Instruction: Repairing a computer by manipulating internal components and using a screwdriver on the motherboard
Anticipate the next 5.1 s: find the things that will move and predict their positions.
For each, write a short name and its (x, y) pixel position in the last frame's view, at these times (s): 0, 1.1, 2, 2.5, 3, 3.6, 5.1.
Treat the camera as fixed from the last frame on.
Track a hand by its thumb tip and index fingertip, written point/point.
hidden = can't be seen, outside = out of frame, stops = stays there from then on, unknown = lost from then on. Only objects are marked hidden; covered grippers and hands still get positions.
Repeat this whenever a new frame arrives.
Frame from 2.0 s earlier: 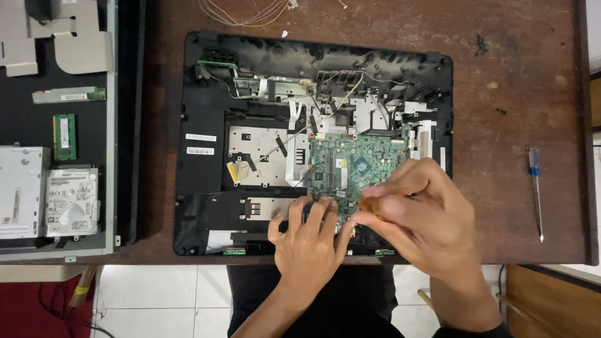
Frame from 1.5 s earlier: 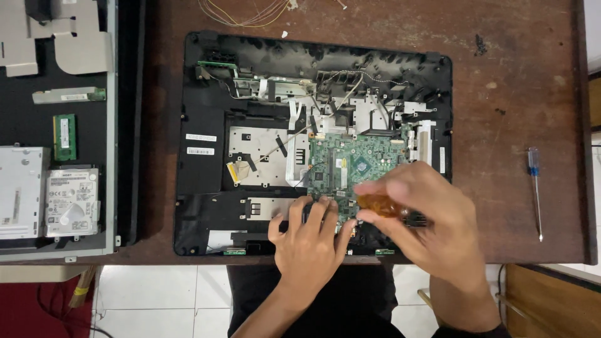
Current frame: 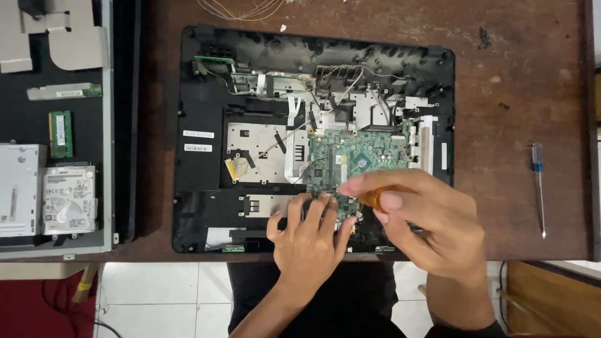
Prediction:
orange-handled screwdriver: (370, 198) (373, 196) (379, 205) (381, 202) (377, 199) (381, 205) (365, 208)
right hand: (384, 207)/(382, 194) (374, 207)/(377, 177) (361, 213)/(390, 202) (368, 223)/(409, 185) (365, 218)/(388, 181) (361, 225)/(386, 188) (360, 220)/(364, 200)

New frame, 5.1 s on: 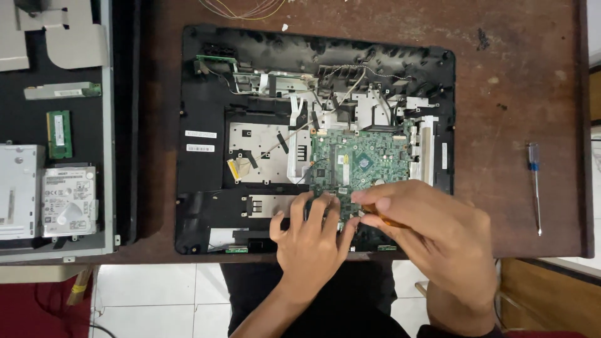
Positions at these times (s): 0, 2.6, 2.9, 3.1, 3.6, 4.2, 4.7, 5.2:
orange-handled screwdriver: (376, 211) hidden hidden hidden (497, 197) hidden hidden (460, 190)

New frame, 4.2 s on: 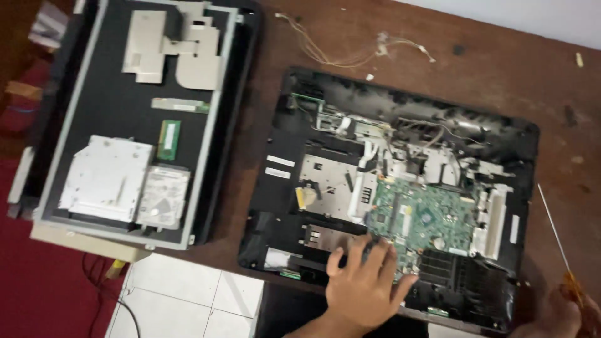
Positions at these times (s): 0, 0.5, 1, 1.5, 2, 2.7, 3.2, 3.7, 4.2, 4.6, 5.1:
thin black antenna wire: hidden hidden hidden (365, 220) (371, 215) (373, 217) (371, 215) (374, 220) (391, 242) (390, 240) hidden
left hand: (416, 274)/(391, 251) (410, 275)/(388, 256) (413, 274)/(390, 254) (414, 274)/(391, 253) (415, 278)/(392, 259) (416, 279)/(392, 261) (416, 279)/(392, 261) (417, 281)/(393, 259) (389, 259)/(390, 255) (362, 247)/(378, 248) (357, 241)/(377, 240)

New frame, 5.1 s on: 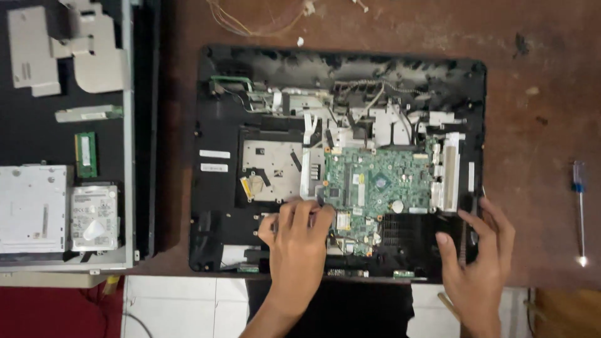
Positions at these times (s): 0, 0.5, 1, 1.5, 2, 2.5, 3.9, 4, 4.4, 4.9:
left hand: (311, 224)/(329, 219) (304, 230)/(338, 218) (306, 228)/(339, 217) (317, 219)/(338, 217) (315, 219)/(336, 217) (331, 228)/(331, 222) (331, 220)/(327, 224) (330, 224)/(328, 222) (325, 224)/(332, 218) (325, 223)/(330, 220)
right hand: (446, 235)/(462, 214) (451, 230)/(460, 217) (398, 248)/(394, 234) (372, 239)/(355, 224) (372, 240)/(354, 223) (369, 239)/(348, 225) (382, 241)/(363, 226) (376, 238)/(360, 225) (371, 240)/(353, 224) (372, 237)/(351, 223)

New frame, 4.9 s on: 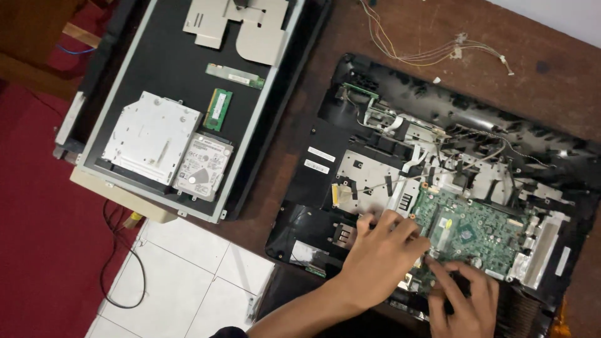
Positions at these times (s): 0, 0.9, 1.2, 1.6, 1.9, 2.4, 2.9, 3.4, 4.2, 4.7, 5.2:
left hand: (409, 252)/(417, 252) (393, 246)/(423, 248) (393, 245)/(420, 252) (383, 246)/(420, 251) (379, 248)/(418, 253) (376, 246)/(415, 256) (378, 243)/(415, 256) (387, 239)/(416, 250) stops

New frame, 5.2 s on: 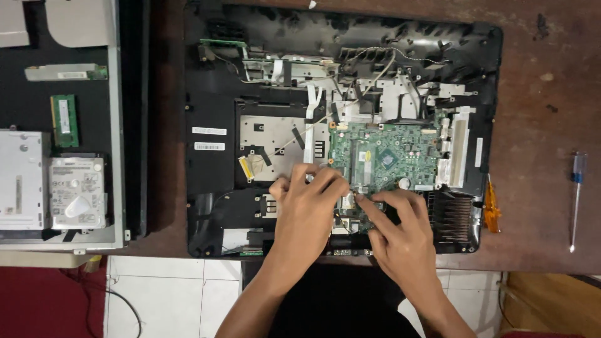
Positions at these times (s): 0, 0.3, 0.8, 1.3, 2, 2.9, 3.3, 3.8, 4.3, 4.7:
left hand: (318, 194)/(340, 199) (311, 197)/(340, 199) (312, 196)/(341, 197) (313, 195)/(341, 196) (323, 192)/(343, 185) stops

